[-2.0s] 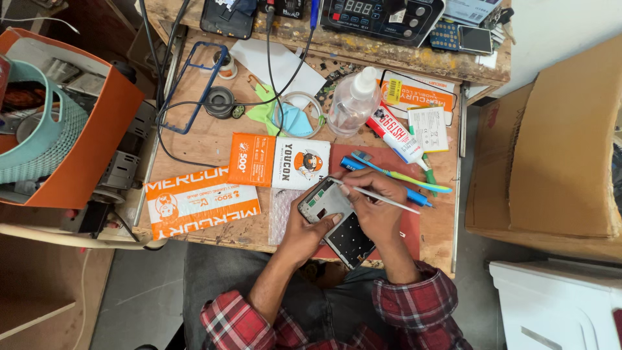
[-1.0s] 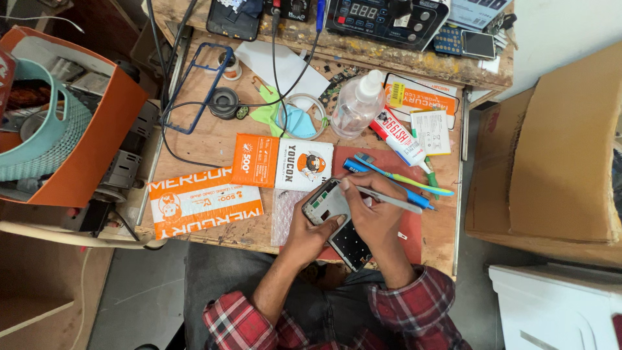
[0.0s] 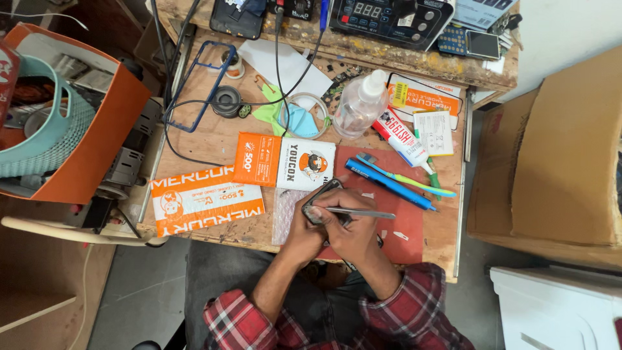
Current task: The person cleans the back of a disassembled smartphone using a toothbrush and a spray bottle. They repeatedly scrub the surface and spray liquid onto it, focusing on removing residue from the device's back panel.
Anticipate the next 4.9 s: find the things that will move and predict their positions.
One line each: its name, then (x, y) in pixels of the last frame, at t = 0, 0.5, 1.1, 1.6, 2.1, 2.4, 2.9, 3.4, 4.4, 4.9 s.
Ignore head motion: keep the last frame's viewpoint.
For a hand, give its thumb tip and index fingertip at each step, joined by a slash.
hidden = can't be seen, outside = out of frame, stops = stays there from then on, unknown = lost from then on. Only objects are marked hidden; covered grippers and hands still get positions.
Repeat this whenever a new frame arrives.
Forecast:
metal tweezers: (356, 212) (358, 202) (348, 194) (358, 194) (358, 201) (355, 202) (354, 199) (351, 190) (347, 195) (353, 196)
left hand: (337, 225)/(342, 187) (333, 226)/(338, 189) (335, 223)/(341, 190) (332, 226)/(327, 189) (331, 227)/(342, 185) (332, 226)/(343, 182) (332, 224)/(340, 186) (338, 223)/(342, 200) (338, 221)/(345, 186) (333, 225)/(342, 183)

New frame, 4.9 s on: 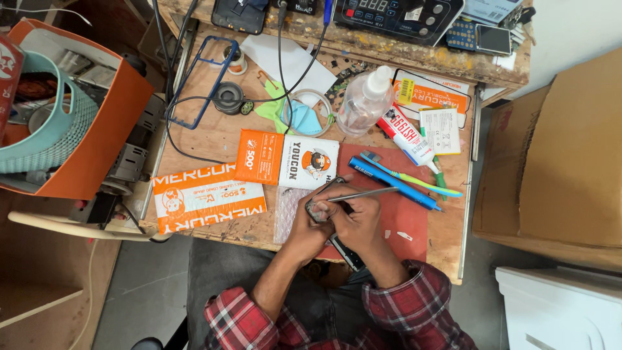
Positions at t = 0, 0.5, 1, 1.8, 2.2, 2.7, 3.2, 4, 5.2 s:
metal tweezers: (357, 195) (358, 195) (356, 200) (352, 199) (345, 203) (350, 202) (356, 224) (326, 230) (331, 236)
left hand: (336, 224)/(346, 181) (339, 219)/(348, 184) (338, 221)/(346, 183) (336, 223)/(348, 185) (341, 223)/(348, 183) (337, 227)/(347, 187) (326, 227)/(342, 180) (271, 188)/(340, 180) (276, 194)/(340, 193)
right hand: (322, 200)/(319, 199) (322, 197)/(321, 196) (317, 203)/(318, 201) (317, 209)/(319, 207) (319, 215)/(320, 213) (321, 213)/(320, 211) (330, 215)/(327, 207) (304, 223)/(304, 213) (311, 230)/(309, 221)

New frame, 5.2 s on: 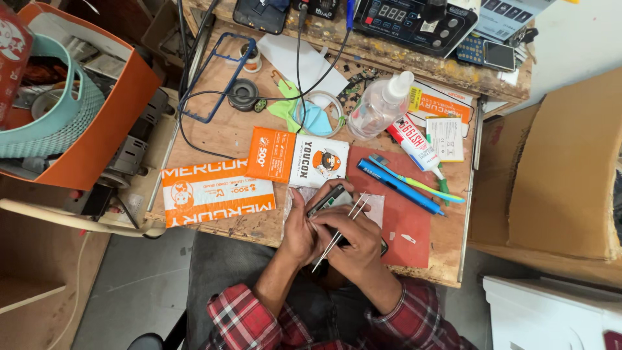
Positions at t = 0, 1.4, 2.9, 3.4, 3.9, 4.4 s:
disassembled smartphone frame: (347, 224) (347, 230) hidden (435, 229) (373, 222) (332, 245)
metal tweezers: (339, 233) (402, 229) hidden (487, 256) (423, 257) (419, 245)
bubble wrap pouch: (332, 217) (332, 217) (324, 208) (327, 202) (332, 212) (332, 212)
left hand: (286, 189)/(349, 192) (288, 187)/(352, 187) (306, 227)/(289, 210) (318, 241)/(325, 231) (358, 264)/(351, 235) (317, 248)/(314, 242)
right hand: (318, 227)/(318, 218) (373, 227)/(384, 215) (445, 260)/(445, 244) (460, 219)/(463, 209) (400, 233)/(406, 209) (393, 234)/(391, 224)

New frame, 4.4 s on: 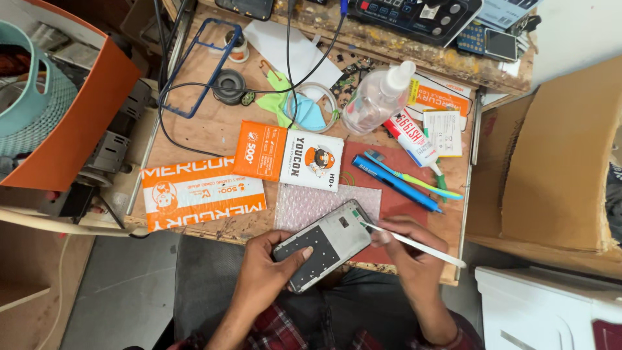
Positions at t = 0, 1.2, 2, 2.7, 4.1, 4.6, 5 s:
metal tweezers: (414, 244) (400, 228) (396, 229) (391, 214) (396, 196) (393, 185) (375, 198)
left hand: (309, 249)/(306, 242) (308, 247)/(304, 222) (307, 247)/(305, 224) (307, 247)/(306, 225) (309, 248)/(309, 228) stops
right hand: (387, 233)/(385, 223) (374, 214)/(373, 209) (370, 214)/(370, 208) (360, 206)/(360, 202) (369, 200)/(368, 198) (364, 198)/(362, 196) (357, 205)/(353, 202)

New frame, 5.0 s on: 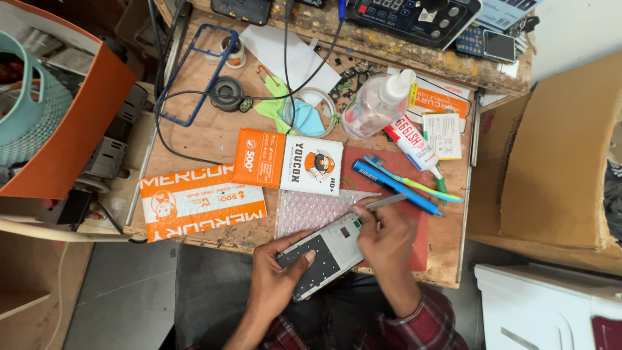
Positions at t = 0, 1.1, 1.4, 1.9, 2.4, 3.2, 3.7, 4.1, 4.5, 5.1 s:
metal tweezers: (379, 204) (316, 243) (351, 218) (313, 235) (337, 217) (352, 201) (369, 192) (389, 186) (368, 198) (388, 208)
right hand: (360, 211)/(357, 209) (328, 237)/(317, 236) (349, 226)/(337, 221) (326, 234)/(316, 234) (329, 226)/(321, 224) (336, 214)/(332, 210) (349, 212)/(344, 210) (357, 206)/(355, 204) (349, 218)/(342, 214) (362, 214)/(359, 212)

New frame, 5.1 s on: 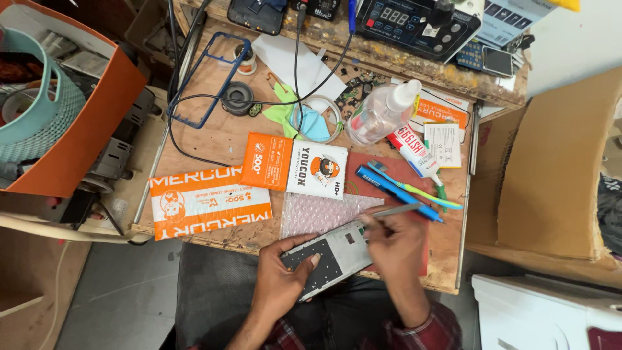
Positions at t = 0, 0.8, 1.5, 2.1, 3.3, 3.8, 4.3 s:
metal tweezers: (391, 212) (403, 242) (371, 275) (337, 278) (349, 242) (390, 233) (335, 243)
right hand: (365, 218)/(363, 216) (368, 225)/(371, 226) (346, 239)/(350, 240) (311, 257)/(316, 255) (320, 240)/(327, 240) (347, 226)/(352, 227) (321, 242)/(323, 240)

